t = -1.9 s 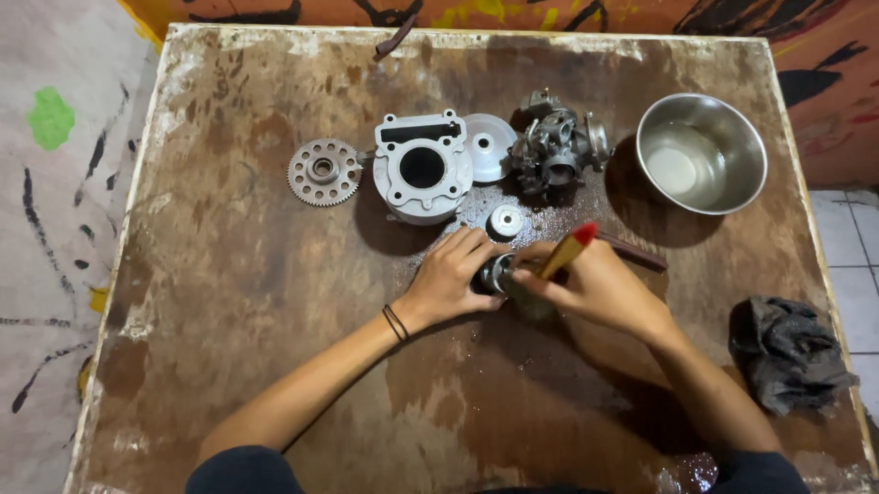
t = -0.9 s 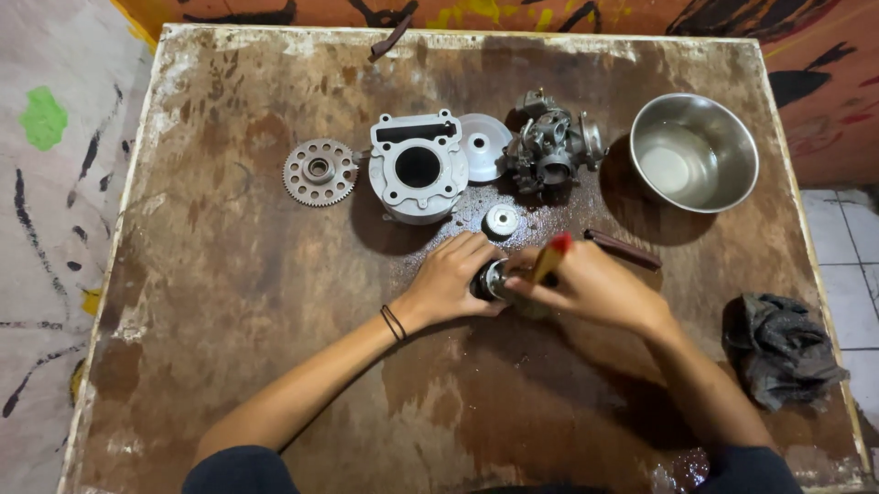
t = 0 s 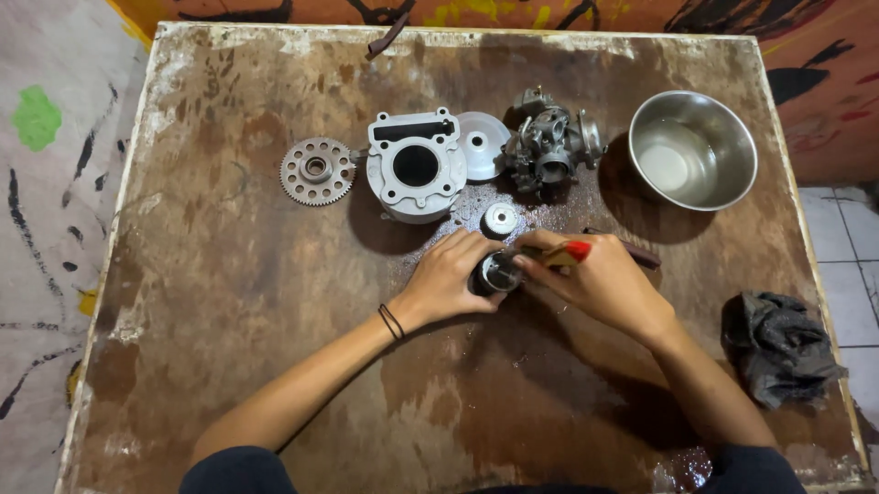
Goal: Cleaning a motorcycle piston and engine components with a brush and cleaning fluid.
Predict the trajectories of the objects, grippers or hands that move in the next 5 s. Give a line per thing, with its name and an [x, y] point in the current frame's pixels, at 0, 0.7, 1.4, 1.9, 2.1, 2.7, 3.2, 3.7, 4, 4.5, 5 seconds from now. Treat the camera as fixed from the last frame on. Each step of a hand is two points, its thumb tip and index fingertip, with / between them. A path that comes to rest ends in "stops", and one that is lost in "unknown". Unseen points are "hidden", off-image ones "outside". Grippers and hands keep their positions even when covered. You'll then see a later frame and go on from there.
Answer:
wooden brush with red tip: [544, 258] [542, 277] [539, 261] [546, 267] [547, 278] [547, 262] [546, 265] [543, 262] [545, 262] [550, 256] [555, 255]
right hand: [522, 270]/[528, 255] [522, 292]/[507, 272] [519, 280]/[516, 267] [522, 300]/[506, 286] [522, 293]/[510, 274] [522, 288]/[506, 268] [528, 277]/[513, 256] [527, 274]/[518, 252] [526, 271]/[521, 252] [529, 269]/[527, 251] [525, 286]/[517, 265]

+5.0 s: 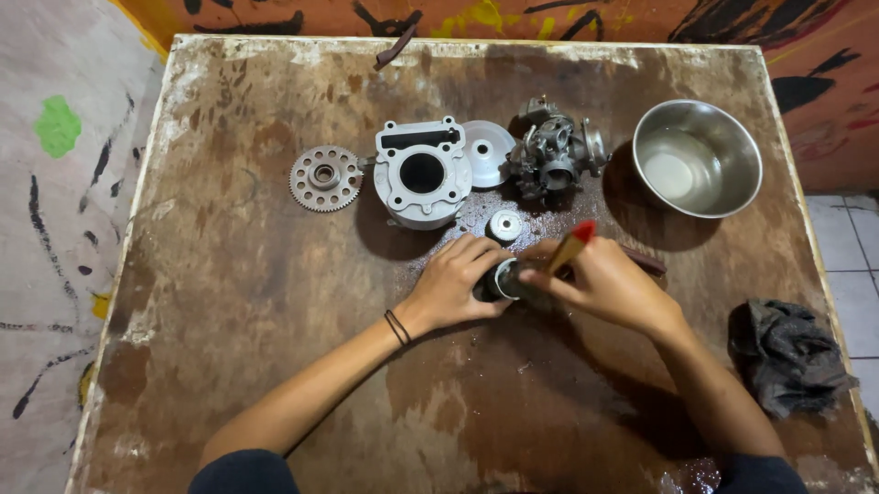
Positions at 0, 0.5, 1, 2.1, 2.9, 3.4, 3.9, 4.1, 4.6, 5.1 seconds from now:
wooden brush with red tip: [556, 261] [551, 280] [558, 267] [558, 255] [555, 261] [557, 258] [559, 275] [547, 279] [544, 282] [556, 271]
right hand: [527, 291]/[519, 270] [523, 293]/[517, 274] [533, 288]/[526, 274] [536, 269]/[530, 249] [533, 278]/[526, 259] [526, 285]/[521, 268] [528, 296]/[524, 284] [520, 295]/[513, 279] [522, 302]/[508, 280] [535, 280]/[523, 263]

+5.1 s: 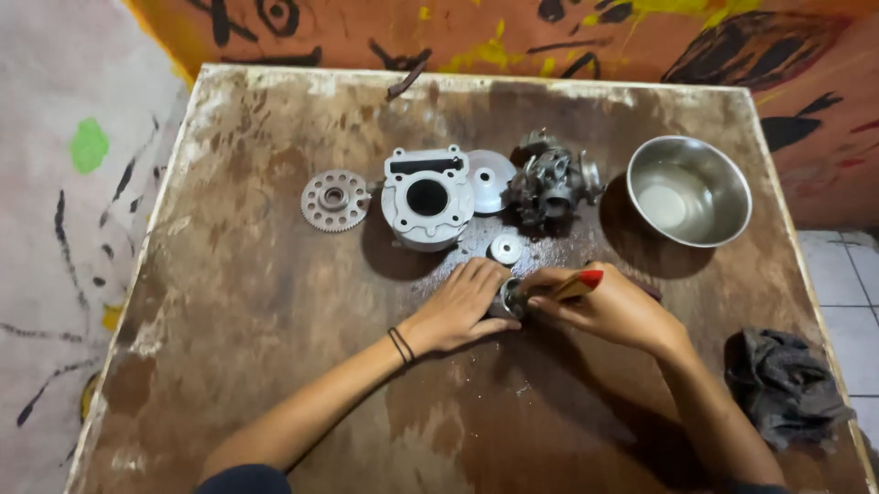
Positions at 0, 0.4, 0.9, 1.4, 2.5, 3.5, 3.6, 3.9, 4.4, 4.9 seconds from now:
wooden brush with red tip: [556, 291] [558, 273] [563, 290] [558, 301] [556, 301] [560, 285] [558, 297] [559, 299] [559, 288] [564, 278]
right hand: [536, 299]/[525, 283] [538, 289]/[533, 275] [536, 319]/[522, 306] [533, 318]/[519, 301] [535, 309]/[522, 292] [537, 309]/[519, 294] [536, 306]/[521, 292] [537, 308]/[522, 292] [537, 292]/[523, 278] [539, 288]/[527, 272]

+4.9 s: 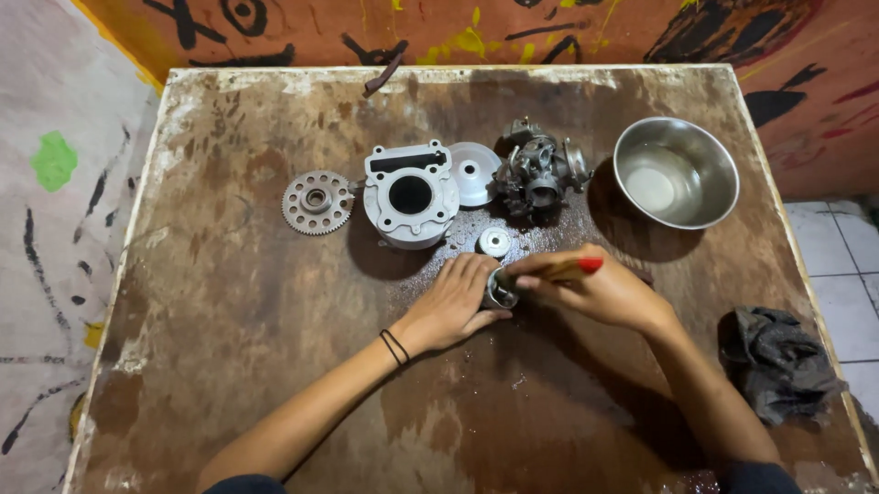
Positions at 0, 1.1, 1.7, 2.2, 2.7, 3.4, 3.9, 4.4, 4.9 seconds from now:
wooden brush with red tip: [551, 272] [545, 277] [542, 277] [546, 269] [546, 280] [541, 269] [546, 252] [548, 266] [542, 271]
right hand: [526, 284]/[514, 267] [524, 292]/[507, 276] [516, 286]/[503, 271] [524, 284]/[510, 268] [521, 312]/[505, 300] [519, 305]/[508, 287] [519, 265]/[515, 248] [516, 280]/[507, 266] [513, 285]/[506, 272]

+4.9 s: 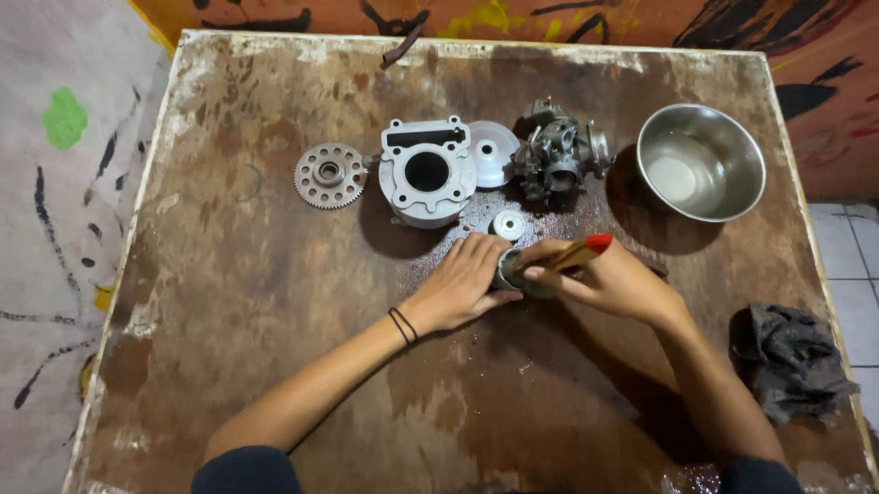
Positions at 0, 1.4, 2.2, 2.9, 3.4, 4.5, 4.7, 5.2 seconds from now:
wooden brush with red tip: [562, 261] [560, 256] [557, 301] [581, 275] [582, 264] [587, 252] [581, 265] [581, 255]
left hand: [519, 299]/[506, 244] [511, 297]/[506, 259] [511, 301]/[502, 250] [507, 298]/[523, 261] [507, 295]/[516, 257] [508, 295]/[506, 252] [511, 301]/[512, 264] [508, 301]/[502, 257]
right hand: [531, 273]/[524, 260] [545, 268]/[532, 256] [540, 326]/[523, 315] [542, 299]/[531, 280] [544, 284]/[532, 269] [552, 272]/[537, 249] [545, 281]/[532, 262] [540, 261]/[530, 264]

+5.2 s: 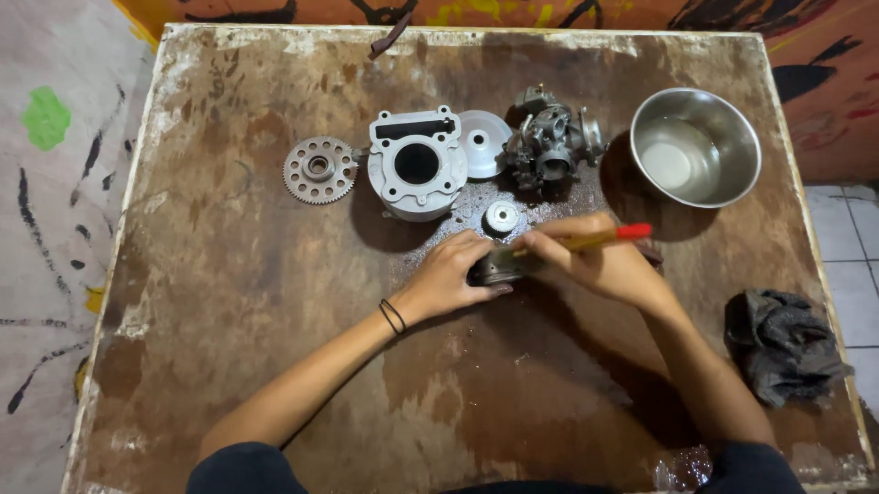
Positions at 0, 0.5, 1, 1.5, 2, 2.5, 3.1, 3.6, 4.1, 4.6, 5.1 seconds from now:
wooden brush with red tip: [571, 244] [570, 254] [567, 252] [578, 259] [580, 254] [570, 286] [575, 250] [514, 242] [521, 265] [521, 259] [541, 257]
left hand: [501, 292]/[493, 248] [504, 295]/[495, 254] [505, 294]/[498, 253] [504, 296]/[492, 259] [505, 292]/[506, 245] [499, 266]/[508, 239] [499, 284]/[500, 228] [494, 296]/[483, 239] [493, 294]/[483, 229] [486, 297]/[483, 229] [494, 296]/[483, 237]
right hand: [530, 251]/[521, 254] [525, 262]/[517, 253] [518, 267]/[514, 255] [534, 259]/[532, 248] [541, 266]/[534, 260] [528, 299]/[521, 285] [521, 267]/[521, 231] [485, 243]/[493, 232] [488, 279]/[490, 265] [487, 283]/[490, 268] [505, 255]/[507, 244]

